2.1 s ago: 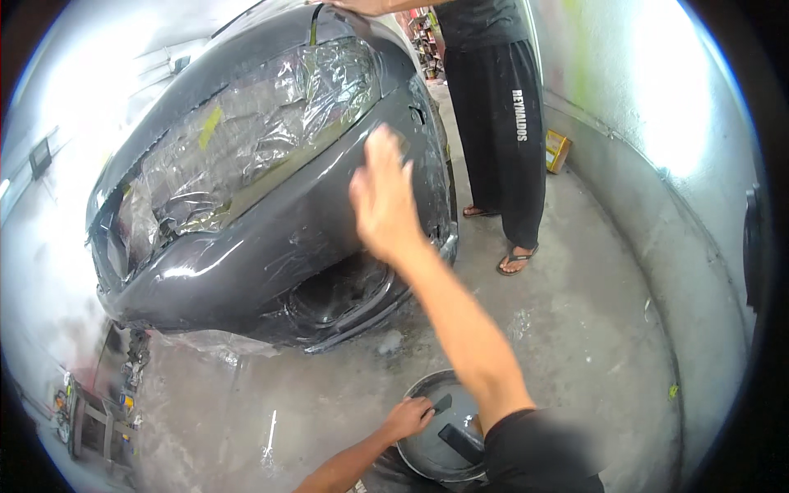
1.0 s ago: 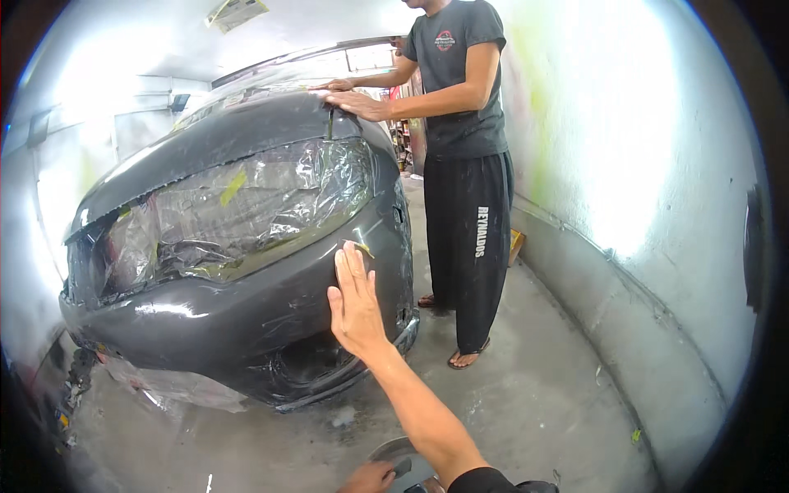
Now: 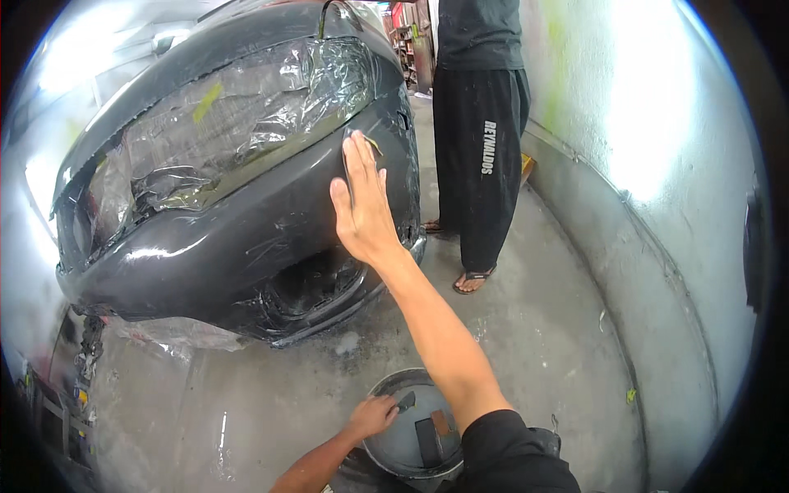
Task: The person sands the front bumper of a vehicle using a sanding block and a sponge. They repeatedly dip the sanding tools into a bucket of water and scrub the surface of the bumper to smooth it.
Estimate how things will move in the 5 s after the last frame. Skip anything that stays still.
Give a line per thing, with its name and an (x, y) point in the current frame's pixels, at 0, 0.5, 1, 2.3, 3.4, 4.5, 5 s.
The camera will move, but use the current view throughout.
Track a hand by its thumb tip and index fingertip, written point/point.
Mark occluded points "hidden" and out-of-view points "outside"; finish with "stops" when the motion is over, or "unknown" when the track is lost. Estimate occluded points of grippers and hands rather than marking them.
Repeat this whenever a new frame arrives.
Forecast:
grey sandpaper with yellow sponge backing: (364, 152) (407, 101) (393, 107) (315, 169) (378, 262) (389, 223) (391, 267)
right hand: (340, 175)/(354, 138) (396, 101)/(405, 88) (386, 116)/(386, 98) (288, 228)/(289, 182) (344, 285)/(379, 253) (363, 243)/(382, 211) (367, 282)/(393, 264)

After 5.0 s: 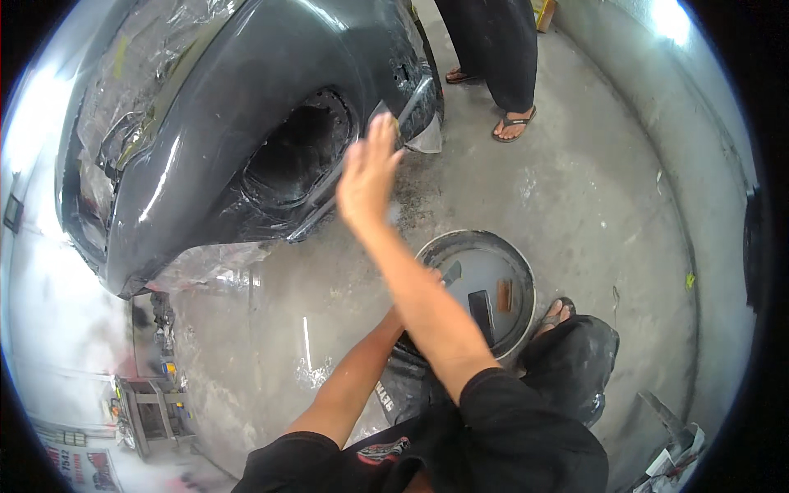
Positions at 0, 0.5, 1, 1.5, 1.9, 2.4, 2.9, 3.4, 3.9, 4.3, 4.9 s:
grey sandpaper with yellow sponge backing: (380, 120) (365, 153) (392, 110) (372, 116) (352, 53) outside (354, 52) (329, 13) outside outside outside
right hand: (355, 144)/(383, 117) (336, 176)/(363, 146) (367, 128)/(392, 106) (342, 144)/(372, 110) (314, 86)/(351, 47) (319, 12)/outside (335, 90)/(357, 49) (305, 31)/(327, 0) outside outside (326, 6)/outside

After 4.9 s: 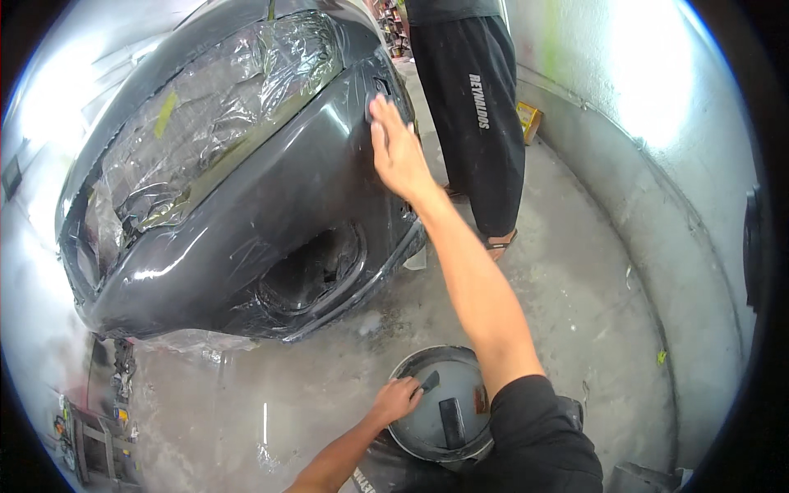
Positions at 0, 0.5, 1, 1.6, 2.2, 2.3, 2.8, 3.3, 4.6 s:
grey sandpaper with yellow sponge backing: (378, 107) (386, 65) (379, 148) (395, 140) (391, 183) (393, 160) (356, 118) (351, 129) (374, 103)
right hand: (374, 126)/(375, 103) (379, 79)/(384, 61) (361, 177)/(380, 139) (377, 156)/(394, 132) (376, 212)/(392, 177) (369, 182)/(389, 152) (334, 177)/(359, 132) (325, 172)/(354, 127) (368, 129)/(370, 97)

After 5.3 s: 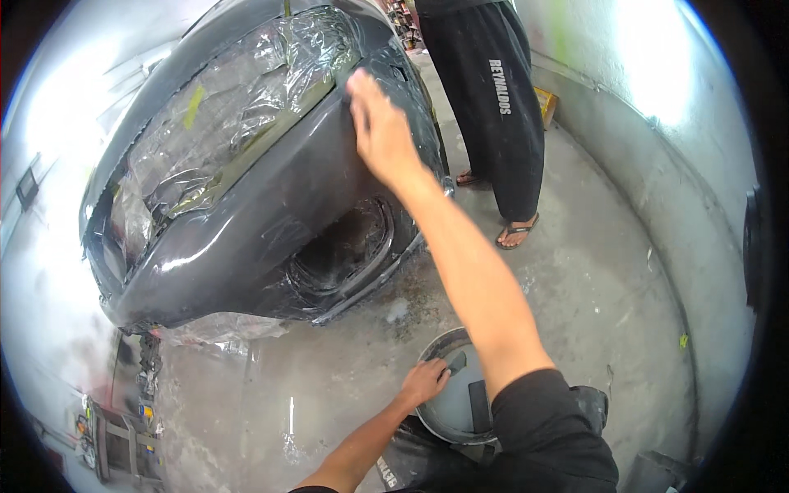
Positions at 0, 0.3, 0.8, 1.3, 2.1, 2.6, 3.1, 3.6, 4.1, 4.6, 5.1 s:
grey sandpaper with yellow sponge backing: (351, 81) (363, 109) (417, 180) (404, 222) (480, 343) (483, 350) (394, 236) (410, 213) (409, 229) (407, 171) (412, 214)
left hand: (448, 372)/(443, 368) (441, 375)/(437, 371) (444, 372)/(444, 365) (431, 379)/(429, 373) (444, 375)/(441, 370) (450, 373)/(446, 368) (444, 374)/(439, 369) (430, 378)/(429, 370) (436, 386)/(436, 373) (445, 381)/(443, 366) (441, 379)/(442, 365)
right hand: (354, 106)/(353, 82) (361, 128)/(361, 104) (402, 189)/(418, 171) (389, 228)/(404, 214) (478, 350)/(488, 341) (475, 347)/(474, 353) (361, 254)/(397, 232) (394, 217)/(414, 201) (391, 249)/(412, 226) (392, 198)/(409, 167) (388, 228)/(410, 204)

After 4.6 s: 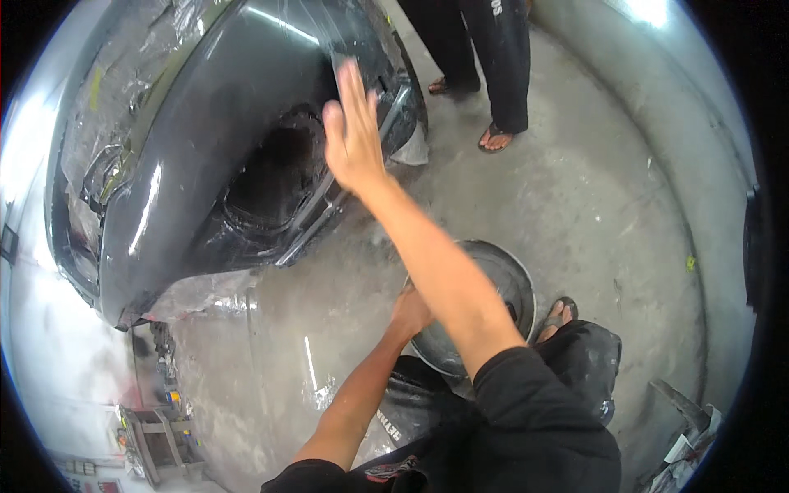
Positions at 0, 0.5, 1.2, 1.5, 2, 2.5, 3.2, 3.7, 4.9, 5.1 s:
grey sandpaper with yellow sponge backing: (345, 70) (362, 118) (340, 112) (308, 37) (342, 170) (376, 116) (385, 170) (342, 126) (321, 72) outside
left hand: (441, 303)/(438, 286) (437, 301)/(436, 285) (439, 297)/(435, 277) (439, 299)/(438, 288) (441, 301)/(436, 289) (431, 303)/(430, 291) (434, 298)/(428, 296) (419, 304)/(418, 303) (437, 295)/(434, 289) (442, 293)/(438, 288)
right hand: (330, 104)/(349, 66) (334, 139)/(360, 108) (319, 160)/(341, 112) (289, 79)/(314, 34) (317, 202)/(346, 159) (359, 138)/(375, 114) (376, 186)/(392, 150) (316, 157)/(334, 116) (296, 115)/(307, 67) outside

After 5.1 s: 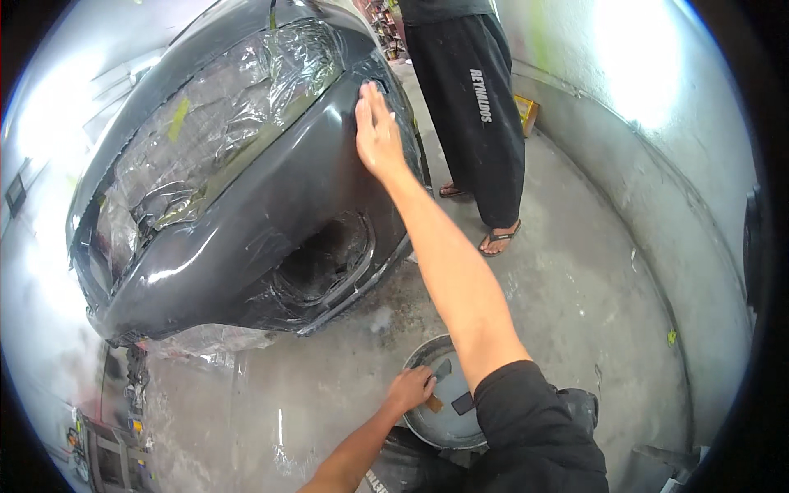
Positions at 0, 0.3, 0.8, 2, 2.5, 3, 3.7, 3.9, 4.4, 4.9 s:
left hand: (433, 379)/(429, 375) (432, 380)/(428, 376) (434, 380)/(432, 375) (435, 376)/(434, 369) (441, 375)/(443, 369) (451, 407)/(446, 406) (379, 371)/(376, 374) (313, 196)/(301, 162) (391, 237)/(397, 183) (352, 194)/(339, 130)
right hand: (357, 107)/(366, 85) (360, 112)/(358, 90) (355, 93)/(355, 78) (431, 325)/(425, 314) (491, 388)/(493, 383) (451, 372)/(452, 367) (429, 382)/(430, 379) (433, 379)/(434, 376) (433, 374)/(435, 372) (437, 369)/(440, 366)

